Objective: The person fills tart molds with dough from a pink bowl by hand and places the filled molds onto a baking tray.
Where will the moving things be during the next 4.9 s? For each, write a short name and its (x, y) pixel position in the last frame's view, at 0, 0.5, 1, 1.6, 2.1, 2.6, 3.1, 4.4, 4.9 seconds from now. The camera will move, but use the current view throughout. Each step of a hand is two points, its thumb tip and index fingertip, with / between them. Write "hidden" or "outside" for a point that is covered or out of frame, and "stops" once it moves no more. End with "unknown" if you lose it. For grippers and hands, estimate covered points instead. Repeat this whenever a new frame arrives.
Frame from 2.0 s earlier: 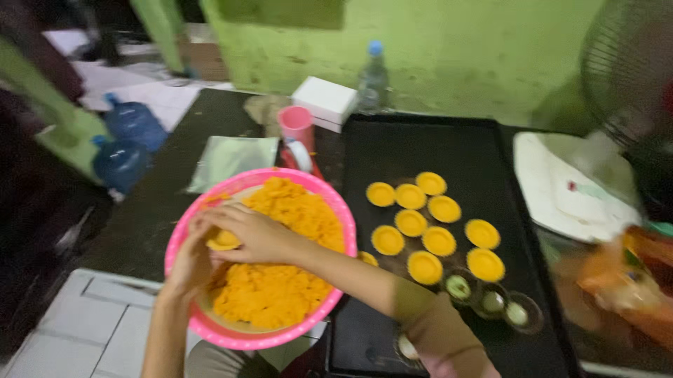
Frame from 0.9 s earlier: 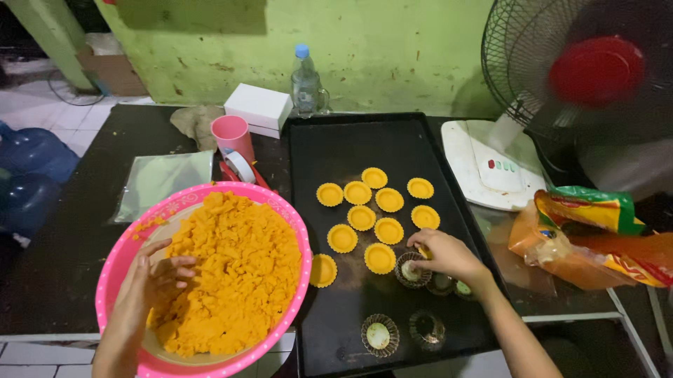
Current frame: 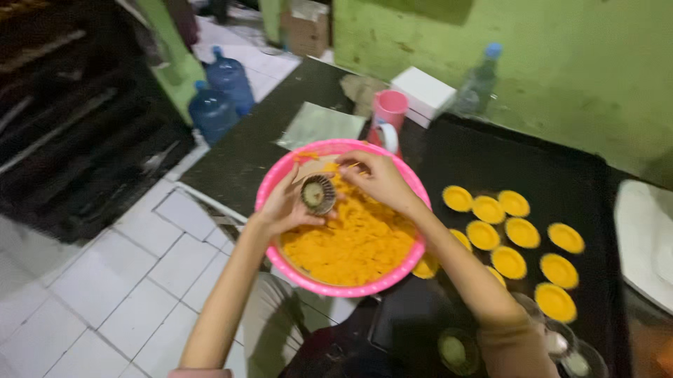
fluted metal tart mold: (317, 194) (290, 180) (293, 179) (293, 177) (286, 172) (287, 172) (289, 172) (311, 182) (314, 162)
lump of orange dough: hidden hidden hidden hidden hidden (373, 170) (361, 186) (395, 176) (313, 159)
left hand: (296, 164)/(334, 177) (277, 156)/(303, 165) (279, 155)/(308, 164) (283, 153)/(298, 162) (273, 150)/(295, 159) (273, 149)/(293, 158) (280, 148)/(296, 157) (309, 153)/(310, 161) (305, 132)/(314, 146)
right hand: (340, 174)/(334, 164) (340, 226)/(335, 210) (374, 166)/(372, 181) (340, 181)/(335, 162) (347, 158)/(350, 149) (371, 135)/(375, 162) (349, 198)/(343, 187) (376, 161)/(380, 187) (319, 163)/(309, 148)

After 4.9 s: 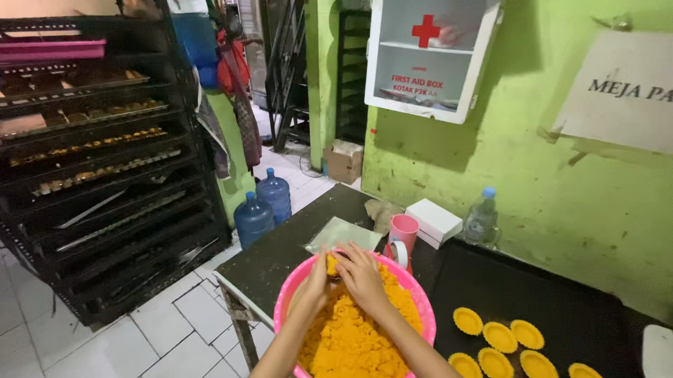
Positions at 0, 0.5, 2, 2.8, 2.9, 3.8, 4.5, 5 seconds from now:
fluted metal tart mold: (332, 267) (342, 265) (347, 264) (348, 270) (348, 272) (349, 270) (352, 274) (351, 275)
lump of orange dough: (331, 264) (341, 262) (347, 263) (348, 269) (348, 271) (349, 269) (352, 274) (351, 275)
left hand: (328, 240)/(334, 253) (331, 241)/(342, 243) (354, 258)/(348, 249) (347, 267)/(343, 257) (342, 267)/(341, 258) (346, 266)/(341, 260) (346, 271)/(347, 256) (344, 269)/(342, 241)
right hand: (335, 267)/(329, 254) (352, 249)/(342, 242) (353, 261)/(351, 260) (348, 265)/(351, 262) (341, 269)/(345, 258) (347, 267)/(355, 269) (352, 268)/(355, 261) (350, 271)/(356, 261)

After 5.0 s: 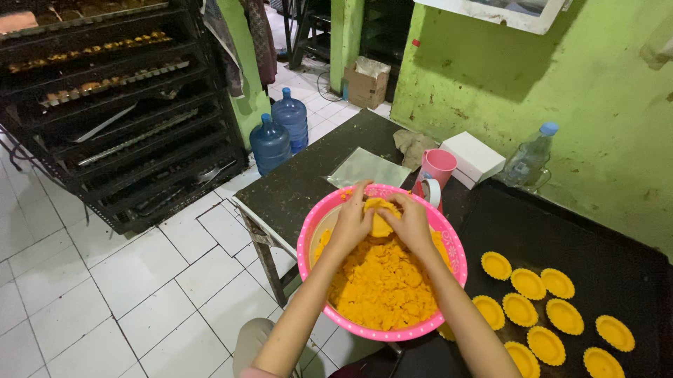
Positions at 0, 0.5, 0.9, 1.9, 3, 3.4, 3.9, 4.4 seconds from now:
left hand: (374, 211)/(374, 179) (375, 217)/(384, 186) (374, 213)/(379, 181) (378, 216)/(382, 184) (375, 216)/(380, 185) (378, 218)/(382, 190) (383, 223)/(383, 193) (377, 218)/(377, 215)
right hand: (378, 211)/(386, 201) (384, 209)/(392, 204) (383, 210)/(390, 201) (380, 213)/(386, 206) (380, 217)/(387, 210) (382, 216)/(388, 206) (377, 215)/(382, 207) (377, 229)/(381, 198)

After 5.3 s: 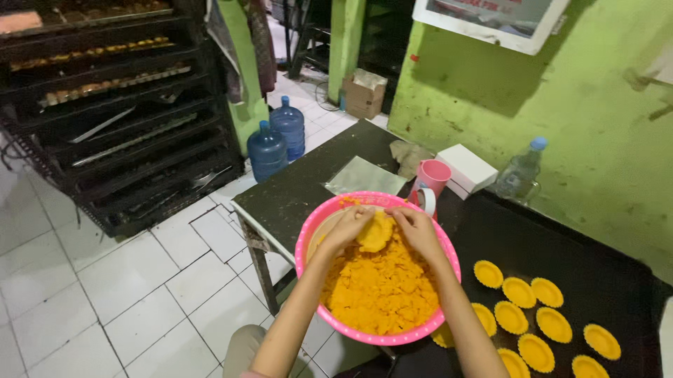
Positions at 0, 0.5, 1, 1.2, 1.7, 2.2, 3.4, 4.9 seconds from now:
left hand: (374, 211)/(371, 214) (378, 202)/(385, 219) (383, 210)/(387, 216) (371, 204)/(374, 216) (381, 207)/(386, 220) (372, 206)/(377, 218) (387, 215)/(389, 205) (387, 222)/(392, 214)
right hand: (393, 212)/(386, 210) (377, 227)/(378, 214) (401, 201)/(392, 211) (370, 236)/(377, 214) (397, 206)/(392, 212) (377, 226)/(379, 210) (403, 202)/(394, 212) (391, 216)/(387, 218)

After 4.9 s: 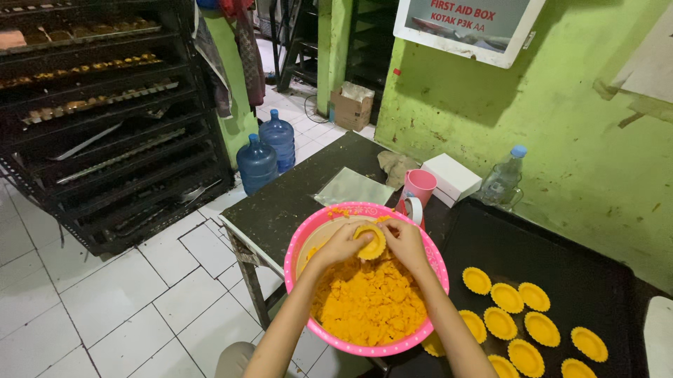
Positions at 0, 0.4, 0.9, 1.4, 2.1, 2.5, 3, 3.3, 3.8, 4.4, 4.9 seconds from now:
left hand: (374, 231)/(379, 223) (367, 236)/(370, 215) (365, 223)/(369, 213) (361, 208)/(360, 207) (367, 224)/(367, 225) (365, 229)/(369, 223) (364, 231)/(368, 220) (367, 233)/(371, 222) (366, 230)/(367, 220) (365, 233)/(369, 220) (365, 234)/(372, 222)
right hand: (378, 225)/(374, 228) (380, 225)/(376, 228) (384, 219)/(381, 221) (369, 224)/(377, 219) (367, 230)/(373, 221) (367, 231)/(373, 224) (370, 230)/(374, 225) (370, 231)/(374, 225) (372, 229)/(374, 220) (374, 231)/(378, 224) (370, 236)/(374, 228)

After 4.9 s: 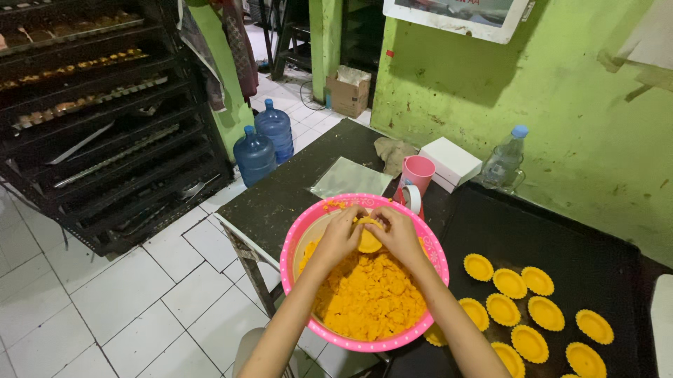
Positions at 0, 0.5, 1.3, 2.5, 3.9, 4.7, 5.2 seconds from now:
fluted metal tart mold: (368, 234) (369, 231) (369, 232) (361, 234) (356, 225) stops
lump of orange dough: (368, 234) (369, 231) (369, 232) (361, 234) (356, 225) stops
left hand: (361, 228)/(368, 215) (362, 227)/(367, 205) (359, 228)/(367, 201) (367, 230)/(370, 217) (347, 203)/(354, 209) (356, 206)/(359, 211) (353, 206)/(362, 214)
right hand: (366, 229)/(370, 220) (371, 223)/(374, 216) (369, 226)/(372, 216) (367, 224)/(368, 214) (373, 220)/(372, 213) (375, 211)/(371, 210) (372, 212)/(367, 215)

